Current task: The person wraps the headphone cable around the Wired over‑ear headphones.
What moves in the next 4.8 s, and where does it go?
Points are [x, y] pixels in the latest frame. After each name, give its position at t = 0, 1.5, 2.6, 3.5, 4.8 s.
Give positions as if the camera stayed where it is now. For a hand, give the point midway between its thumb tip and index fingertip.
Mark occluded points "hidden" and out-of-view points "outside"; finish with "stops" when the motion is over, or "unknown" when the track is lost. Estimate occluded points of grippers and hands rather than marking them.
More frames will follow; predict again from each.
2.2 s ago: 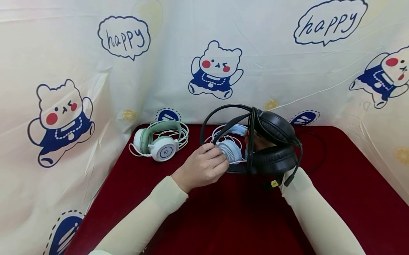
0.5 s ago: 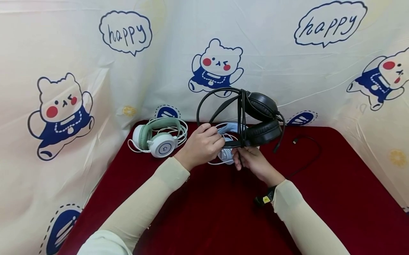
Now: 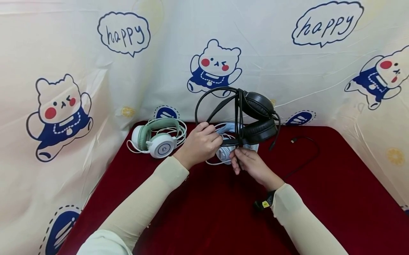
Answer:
black over-ear headphones: [242, 118] [230, 116] [238, 133] [239, 149] [245, 172]
left hand: [213, 139] [207, 138] [214, 153] [212, 171] [209, 188]

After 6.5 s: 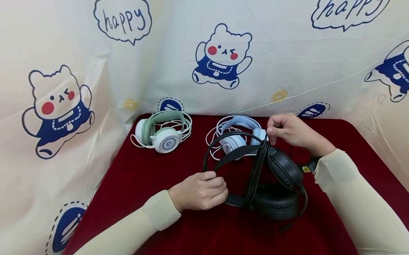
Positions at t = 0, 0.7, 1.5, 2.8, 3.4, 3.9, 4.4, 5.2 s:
black over-ear headphones: [258, 175] [262, 172] [263, 162] [256, 134] [251, 126] [247, 120] [242, 116] [237, 113]
left hand: [220, 191] [224, 192] [225, 183] [225, 162] [221, 152] [218, 145] [214, 141] [213, 137]
right hand: [262, 134] [254, 132] [250, 135] unknown

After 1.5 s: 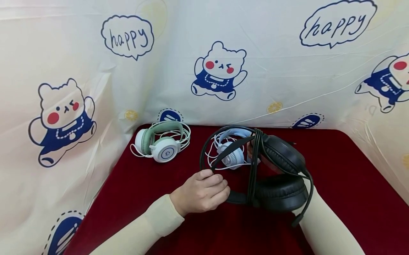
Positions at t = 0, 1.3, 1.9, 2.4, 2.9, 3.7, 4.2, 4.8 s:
black over-ear headphones: [257, 169] [250, 142] [246, 134] [243, 129] [238, 125] [233, 122] [231, 122] [226, 121]
left hand: [221, 190] [221, 168] [217, 159] [214, 153] [211, 149] [210, 145] [209, 145] [205, 145]

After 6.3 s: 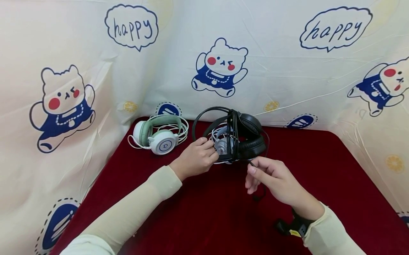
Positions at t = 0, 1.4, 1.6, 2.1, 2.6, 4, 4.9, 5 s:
black over-ear headphones: [235, 136] [241, 156] [243, 161] [250, 175] [251, 181] [253, 186] [252, 184] [251, 183]
left hand: [209, 155] [210, 173] [211, 176] [213, 184] [213, 189] [213, 190] [211, 188] [211, 187]
right hand: [244, 174] [262, 150] [264, 149] [266, 146] [268, 142] [256, 148] stops

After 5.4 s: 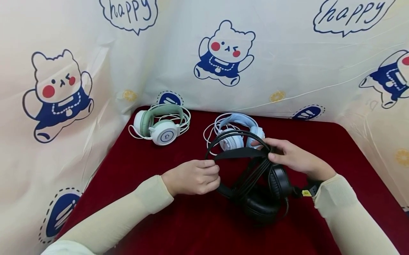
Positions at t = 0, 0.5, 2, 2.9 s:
black over-ear headphones: [253, 176] [255, 178] [281, 178] hidden
left hand: [211, 178] [214, 173] [206, 150] [211, 138]
right hand: [255, 149] [258, 153] [290, 158] unknown

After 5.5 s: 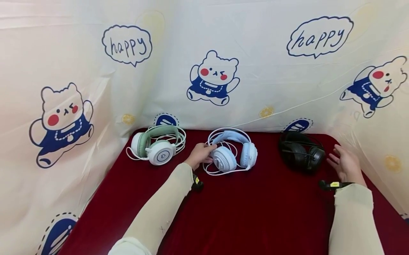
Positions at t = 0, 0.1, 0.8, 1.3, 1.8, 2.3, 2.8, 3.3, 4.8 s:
light blue over-ear headphones: [232, 151] [232, 150] [224, 147] [225, 140] [225, 131] [231, 130] [242, 131] [246, 136] [238, 161]
left hand: [209, 148] [208, 147] [200, 140] [198, 130] [196, 123] [199, 126] [206, 141] [209, 139] [199, 176]

